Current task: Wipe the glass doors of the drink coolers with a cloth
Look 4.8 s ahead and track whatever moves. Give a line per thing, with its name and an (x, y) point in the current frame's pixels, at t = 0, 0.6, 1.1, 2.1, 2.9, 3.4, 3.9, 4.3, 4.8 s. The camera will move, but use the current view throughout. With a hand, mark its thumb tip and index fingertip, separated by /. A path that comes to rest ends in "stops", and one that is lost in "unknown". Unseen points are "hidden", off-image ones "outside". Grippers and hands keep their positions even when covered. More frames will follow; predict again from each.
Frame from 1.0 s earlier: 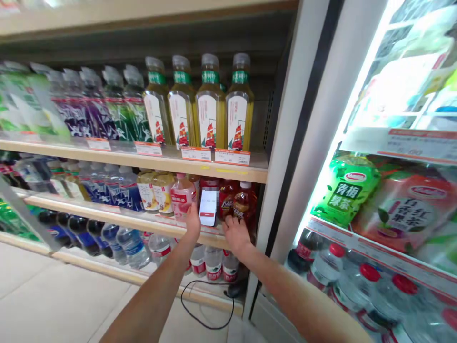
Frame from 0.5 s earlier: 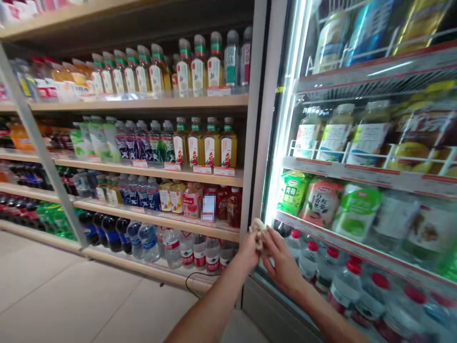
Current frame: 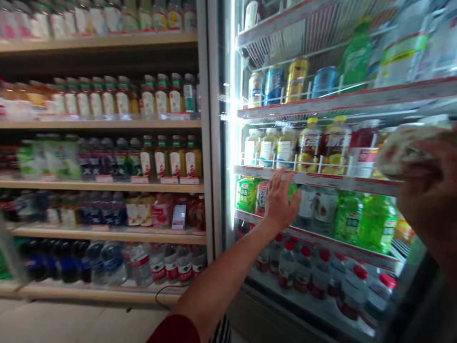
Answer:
crumpled beige cloth: (408, 152) (293, 146) (298, 182) (283, 174) (246, 157) (272, 173) (289, 196) (290, 195) (279, 183)
left hand: (297, 191)/(294, 174) (279, 186)/(279, 168) (287, 175)/(292, 161) (288, 180)/(294, 170) (257, 166)/(257, 153) (275, 183)/(284, 174) (282, 202)/(293, 200) (283, 200)/(294, 198) (277, 194)/(288, 190)
right hand: (403, 159)/(399, 135) (293, 171)/(287, 151) (342, 184)/(342, 163) (344, 186)/(343, 170) (343, 186)/(342, 171) (344, 187)/(344, 173) (345, 189)/(342, 174) stops

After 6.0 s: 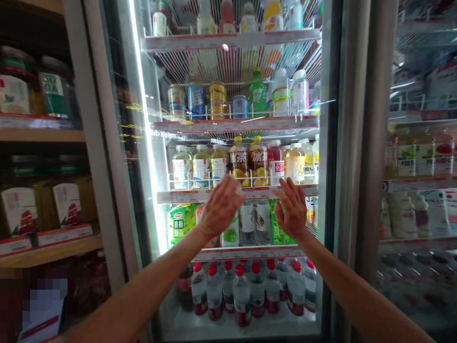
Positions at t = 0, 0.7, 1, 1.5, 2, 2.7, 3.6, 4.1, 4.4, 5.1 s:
crumpled beige cloth: (231, 190) (181, 170) (215, 191) (166, 170) (154, 176) (196, 174) (173, 155) (205, 191) (152, 183) (215, 175)
left hand: (231, 203)/(244, 195) (207, 185)/(211, 169) (220, 204)/(231, 196) (190, 183)/(193, 169) (177, 184)/(174, 168) (211, 185)/(219, 172) (198, 168)/(198, 151) (210, 200)/(217, 188) (181, 189)/(177, 172) (223, 188)/(228, 172)

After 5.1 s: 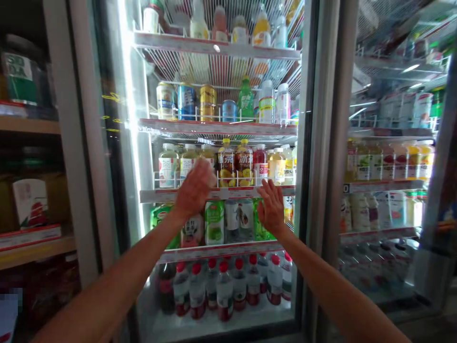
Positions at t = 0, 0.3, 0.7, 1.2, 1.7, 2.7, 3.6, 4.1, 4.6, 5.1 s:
crumpled beige cloth: (205, 174) (239, 187) (211, 173) (229, 180) (227, 199) (217, 227) (160, 276) (131, 298) (195, 273) (228, 265)
left hand: (212, 187)/(218, 172) (240, 194)/(247, 178) (205, 208)/(193, 184) unknown
right hand: (262, 202)/(256, 190) (255, 203)/(251, 186) (204, 191)/(205, 176) (227, 198)/(225, 181) (229, 214)/(226, 198) (223, 241)/(212, 229) (172, 271)/(153, 265) (143, 299)/(121, 297) (209, 276)/(188, 275) (241, 273)/(224, 269)

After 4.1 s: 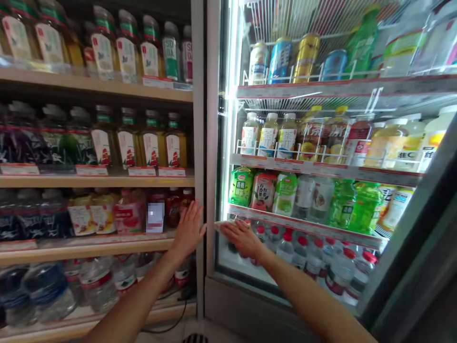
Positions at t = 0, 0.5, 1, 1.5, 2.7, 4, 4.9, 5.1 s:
crumpled beige cloth: (226, 228) (274, 230) (306, 235) (326, 234) (400, 124) (447, 85) (309, 115) (433, 60)
left hand: (204, 222)/(203, 205) (243, 224)/(247, 207) (276, 220)/(283, 204) (283, 210)/(287, 190) (279, 167)/(280, 149) (252, 143)/(243, 127) (246, 140)/(240, 125) (256, 140)/(251, 123)
right hand: (233, 232)/(220, 225) (285, 236)/(269, 229) (320, 247)/(302, 236) (332, 241)/(320, 230) (383, 142)/(408, 114) (409, 102)/(434, 70) (308, 128)/(298, 109) (399, 83)/(424, 48)

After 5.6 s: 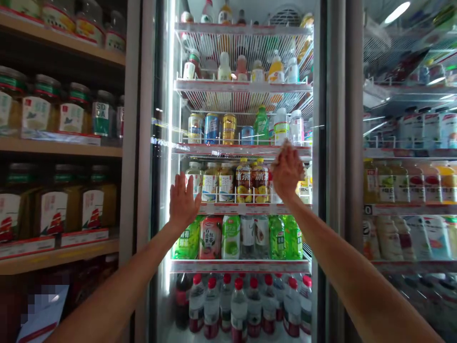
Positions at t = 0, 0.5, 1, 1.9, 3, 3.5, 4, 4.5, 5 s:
crumpled beige cloth: (286, 156) (295, 174) (267, 213) (281, 223) (297, 277) (251, 257) (200, 256) (163, 257) (228, 247)
left hand: (199, 193)/(192, 176) (219, 210)/(218, 192) (229, 219)/(227, 200) (226, 249)/(227, 228) (234, 295)/(239, 272) (206, 290)/(209, 265) (160, 296)/(164, 269) (137, 302)/(137, 274) (186, 284)/(188, 259)
right hand: (279, 167)/(282, 151) (287, 184)/(288, 167) (268, 223)/(262, 207) (278, 236)/(275, 221) (293, 285)/(282, 270) (255, 271)/(241, 259) (205, 274)/(190, 262) (172, 279)/(157, 266) (232, 269)/(221, 256)

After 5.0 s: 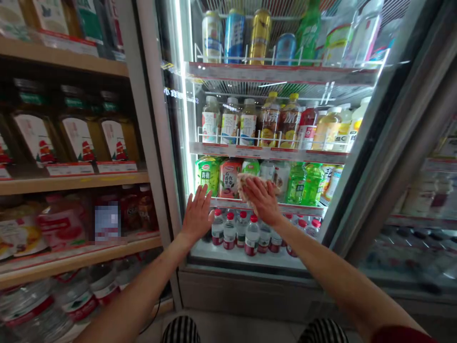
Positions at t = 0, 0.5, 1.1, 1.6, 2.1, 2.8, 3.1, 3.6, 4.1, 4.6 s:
crumpled beige cloth: (251, 186) (288, 207) (337, 184) (356, 168) (346, 127) (249, 152) (288, 105) (277, 117) (255, 116) (250, 110)
left hand: (212, 210)/(213, 191) (252, 209)/(259, 192) (261, 198)/(267, 180) (253, 189)/(261, 171) (222, 164)/(218, 144) (205, 161)/(200, 142) (207, 157)/(202, 138) (288, 132)/(277, 103) (261, 136)/(257, 107) (261, 131)/(260, 105)
right hand: (254, 204)/(244, 192) (289, 214)/(280, 202) (323, 193)/(326, 178) (337, 176)/(350, 161) (324, 141)/(345, 118) (258, 160)/(246, 145) (283, 118)/(291, 89) (292, 149)/(306, 120) (307, 135)/(318, 107) (308, 135)/(314, 109)

